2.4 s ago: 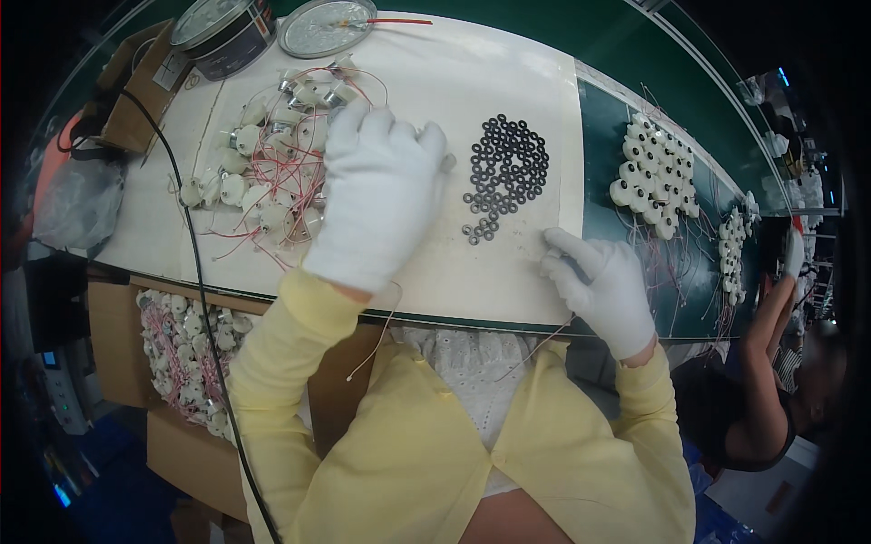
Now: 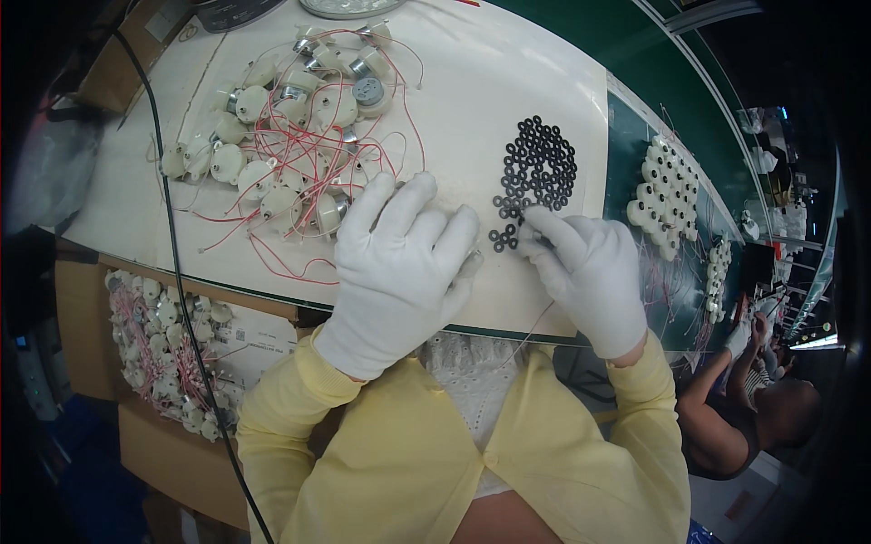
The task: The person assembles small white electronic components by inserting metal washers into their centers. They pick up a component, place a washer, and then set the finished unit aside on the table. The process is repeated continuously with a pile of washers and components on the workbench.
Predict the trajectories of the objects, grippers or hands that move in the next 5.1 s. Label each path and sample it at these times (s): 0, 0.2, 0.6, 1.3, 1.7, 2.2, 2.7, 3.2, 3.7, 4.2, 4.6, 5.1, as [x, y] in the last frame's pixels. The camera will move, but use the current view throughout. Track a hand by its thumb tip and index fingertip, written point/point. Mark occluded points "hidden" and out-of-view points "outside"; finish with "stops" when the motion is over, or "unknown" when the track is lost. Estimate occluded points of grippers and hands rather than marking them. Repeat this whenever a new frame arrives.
white motor with red wires: [531, 237] [546, 252] [553, 257] [549, 263] [579, 249] [592, 257] [688, 275] [695, 233] [695, 233] hidden hidden hidden
white motor with red wires: [470, 256] [470, 254] [469, 255] [470, 258] [469, 257] [458, 256] [445, 253] [439, 267] [581, 370] [677, 304] [561, 262] [552, 254]
small black washer: hidden hidden hidden hidden [573, 242] [593, 251] [689, 273] hidden hidden hidden hidden hidden
left hand: [461, 251]/[469, 219] [460, 251]/[468, 219] [458, 252]/[467, 218] [457, 251]/[467, 218] [457, 251]/[468, 217] [447, 250]/[465, 211] [434, 251]/[456, 213] [426, 257]/[453, 220] [567, 374]/[589, 315] [414, 222]/[431, 187] [413, 261]/[436, 232] [435, 265]/[453, 219]
right hand: [526, 246]/[532, 218] [544, 263]/[550, 235] [550, 269]/[556, 240] [542, 270]/[553, 249] [589, 239]/[583, 230] [567, 265]/[594, 231] [681, 272]/[686, 251] [703, 274]/[718, 254] [551, 363]/[579, 336] [699, 300]/[660, 235] [561, 267]/[548, 236] [555, 257]/[542, 227]

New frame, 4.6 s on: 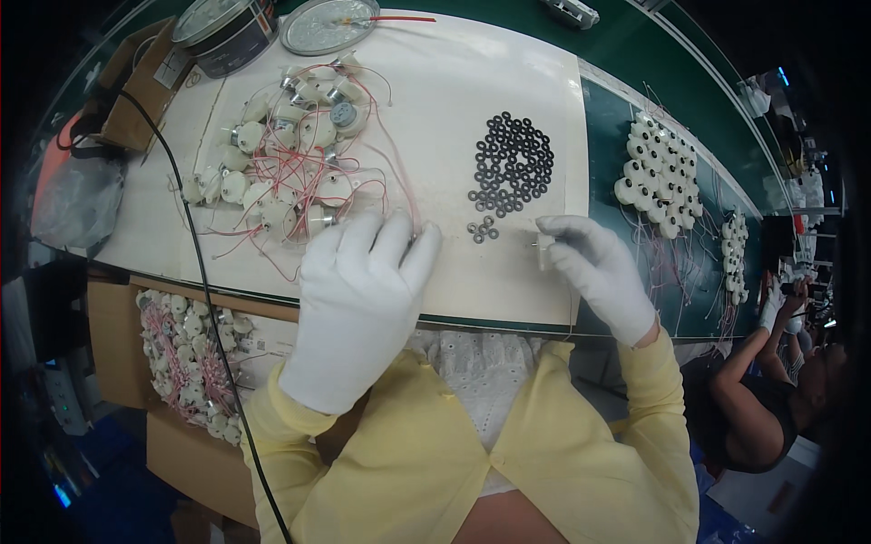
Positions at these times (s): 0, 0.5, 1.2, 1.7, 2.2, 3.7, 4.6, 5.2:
white motor with red wires: [550, 250] [540, 243] [517, 242] [532, 262] [581, 256] hidden hidden hidden
white motor with red wires: hidden [428, 264] [441, 284] [451, 298] [444, 298] [540, 366] [573, 248] [569, 251]
white motor with red wires: hidden hidden hidden hidden hidden [365, 257] [357, 262] [391, 272]
small black washer: [493, 233] [493, 233] [499, 238] [549, 243] [589, 248] hidden hidden hidden
left hand: [399, 260]/[416, 230] [424, 264]/[430, 217] [454, 282]/[456, 255] [458, 288]/[450, 268] [440, 288]/[448, 264] [563, 399]/[565, 317] [360, 264]/[349, 234] [404, 267]/[394, 248]
right hand: [548, 254]/[534, 227] [542, 246]/[527, 219] [515, 256]/[509, 228] [530, 273]/[526, 246] [595, 247]/[602, 229] [511, 351]/[543, 339] [562, 273]/[561, 215] [551, 257]/[564, 228]

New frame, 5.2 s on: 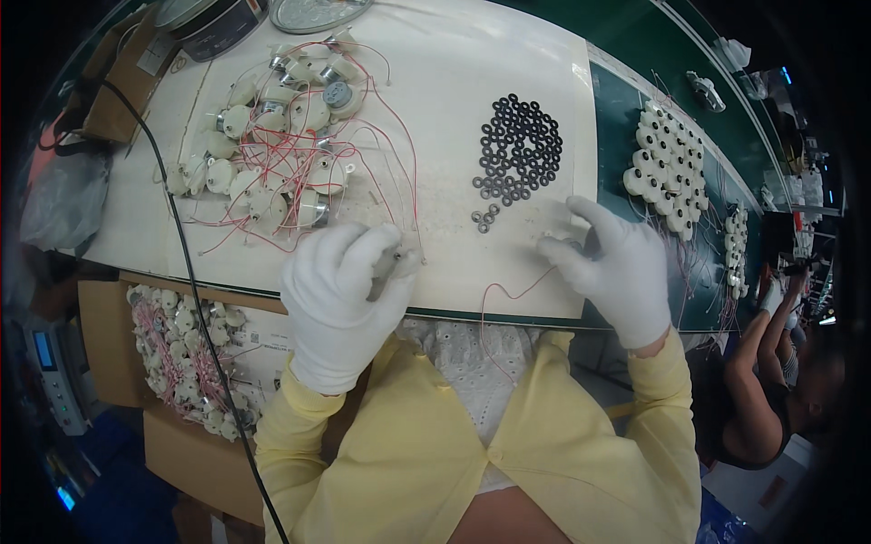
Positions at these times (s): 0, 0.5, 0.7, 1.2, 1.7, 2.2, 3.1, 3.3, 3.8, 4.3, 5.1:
white motor with red wires: [577, 242] [579, 249] [572, 245] [519, 233] [515, 264] [544, 251] [708, 246] [700, 227] [693, 215] hidden hidden
white motor with red wires: [391, 262] [415, 268] [414, 267] [424, 271] [423, 269] [418, 269] [383, 272] [377, 270] [336, 294] [570, 347] [616, 317]
small black washer: [476, 216] [476, 216] [476, 216] [497, 227] [516, 237] [533, 246] [713, 247] [706, 227] hidden hidden hidden
left hand: [404, 256]/[394, 238] [421, 265]/[413, 239] [426, 265]/[413, 246] [430, 269]/[412, 255] [431, 269]/[414, 251] [422, 270]/[414, 242] [397, 261]/[394, 242] [391, 259]/[387, 241] [373, 288]/[347, 256] [556, 387]/[572, 330] [404, 71]/[383, 69]
right hand: [557, 247]/[571, 217] [579, 250]/[567, 222] [581, 246]/[563, 212] [513, 250]/[513, 211] [506, 271]/[517, 248] [559, 244]/[556, 224] [690, 256]/[703, 225] [689, 236]/[700, 205] [698, 235]/[707, 215] [527, 360]/[544, 351] [605, 340]/[597, 259]

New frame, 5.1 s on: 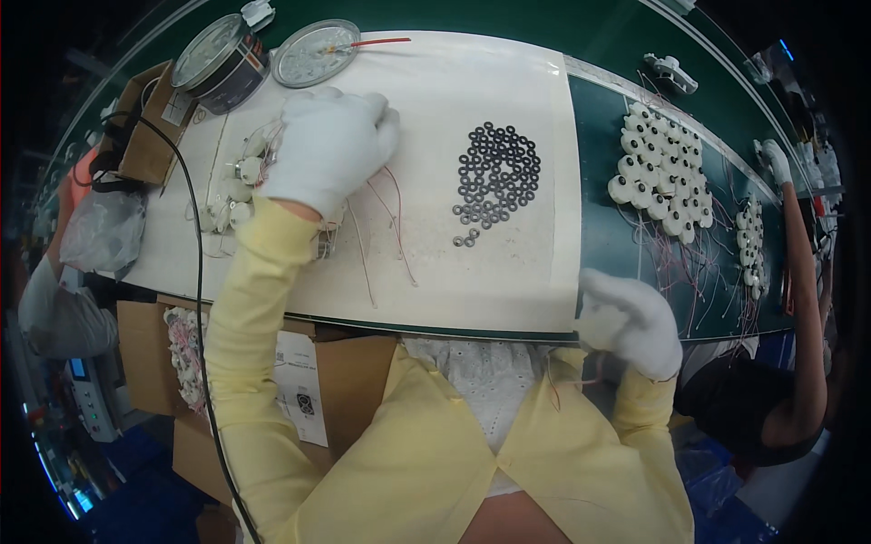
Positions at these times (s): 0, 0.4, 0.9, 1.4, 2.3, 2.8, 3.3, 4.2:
white motor with red wires: [599, 326] [546, 258] [528, 255] [528, 270] [504, 252] [489, 241] [504, 259] [562, 260]
white motor with red wires: hidden [400, 247] [419, 271] [427, 270] [429, 267] [430, 268] [427, 269] [408, 272]
small black washer: [470, 241] [470, 241] [470, 241] [470, 241] [470, 241] [472, 240] [507, 244] [559, 250]
left hand: [383, 116]/[367, 116] [398, 255]/[401, 233] [422, 277]/[417, 241] [433, 281]/[417, 240] [435, 278]/[417, 239] [435, 278]/[419, 236] [430, 277]/[418, 235] [409, 276]/[409, 235]
right hand: [590, 351]/[575, 271] [543, 274]/[543, 248] [536, 261]/[521, 231] [525, 259]/[524, 249] [516, 250]/[507, 239] [506, 249]/[490, 236] [521, 269]/[505, 255] [588, 250]/[592, 228]

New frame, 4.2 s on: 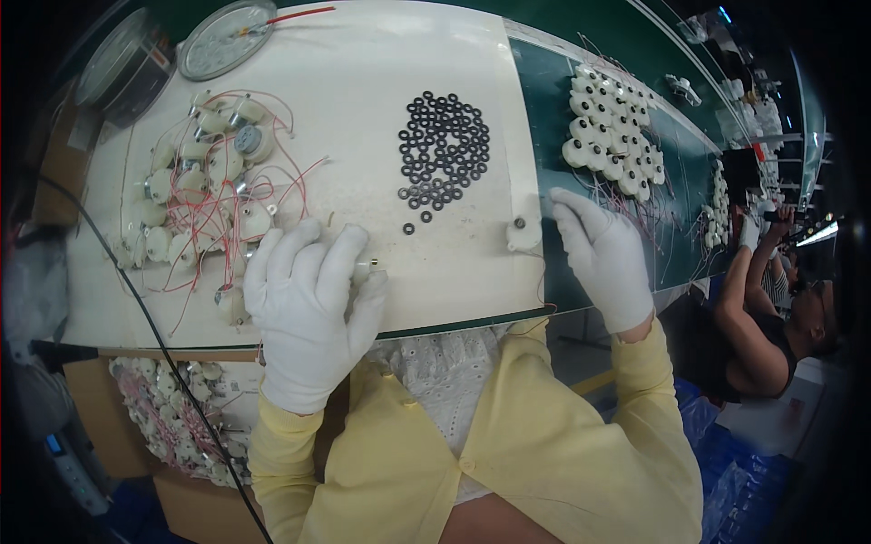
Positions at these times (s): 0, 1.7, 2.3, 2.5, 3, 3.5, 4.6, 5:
white motor with red wires: [362, 269] [330, 266] [336, 267] [336, 266] [337, 262] [339, 261] [349, 269] [380, 295]
left hand: [362, 274]/[359, 227] [327, 268]/[320, 235] [331, 267]/[325, 238] [331, 264]/[325, 237] [330, 263]/[324, 237] [333, 265]/[330, 234] [352, 272]/[339, 235] [373, 294]/[371, 250]
right hand: [551, 221]/[554, 198] [686, 149]/[684, 126] [644, 126]/[635, 113] [646, 126]/[640, 114] [640, 129]/[636, 121] [655, 127]/[650, 121] [660, 133]/[652, 124] [592, 238]/[598, 199]

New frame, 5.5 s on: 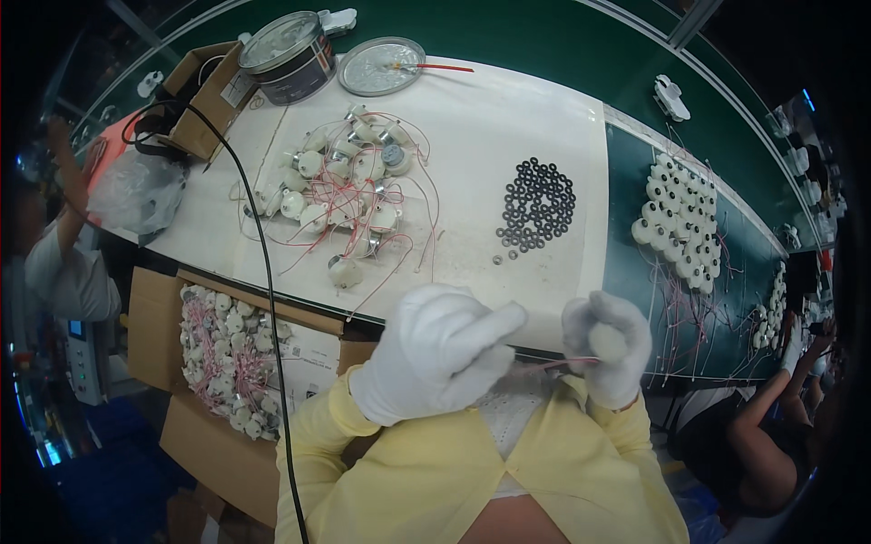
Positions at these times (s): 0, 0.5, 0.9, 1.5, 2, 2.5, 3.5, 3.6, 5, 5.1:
white motor with red wires: [608, 341] [634, 330] [608, 311] [598, 294] [575, 286] [555, 276] [550, 284] [548, 284] [734, 242] [726, 240]
white motor with red wires: [344, 272] [354, 283] [409, 328] [443, 315] [445, 322] [445, 320] [446, 332] [446, 332] [397, 317] [396, 317]
small black washer: [513, 254] [513, 254] [513, 254] [513, 254] [513, 254] [513, 254] hidden hidden [734, 238] [726, 235]
left hand: [499, 349]/[516, 294] [362, 278]/[343, 247] [424, 322]/[412, 298] [459, 317]/[440, 297] [463, 344]/[436, 299] [457, 335]/[437, 298] [457, 345]/[431, 310] [457, 344]/[431, 309] [425, 328]/[398, 302] [425, 326]/[396, 300]
right hand: [566, 373]/[581, 301] [619, 346]/[579, 292] [588, 337]/[593, 282] [604, 309]/[600, 266] [568, 300]/[572, 269] [560, 283]/[549, 254] [573, 301]/[557, 285] [570, 297]/[558, 282] [732, 248]/[728, 224] [728, 249]/[720, 222]

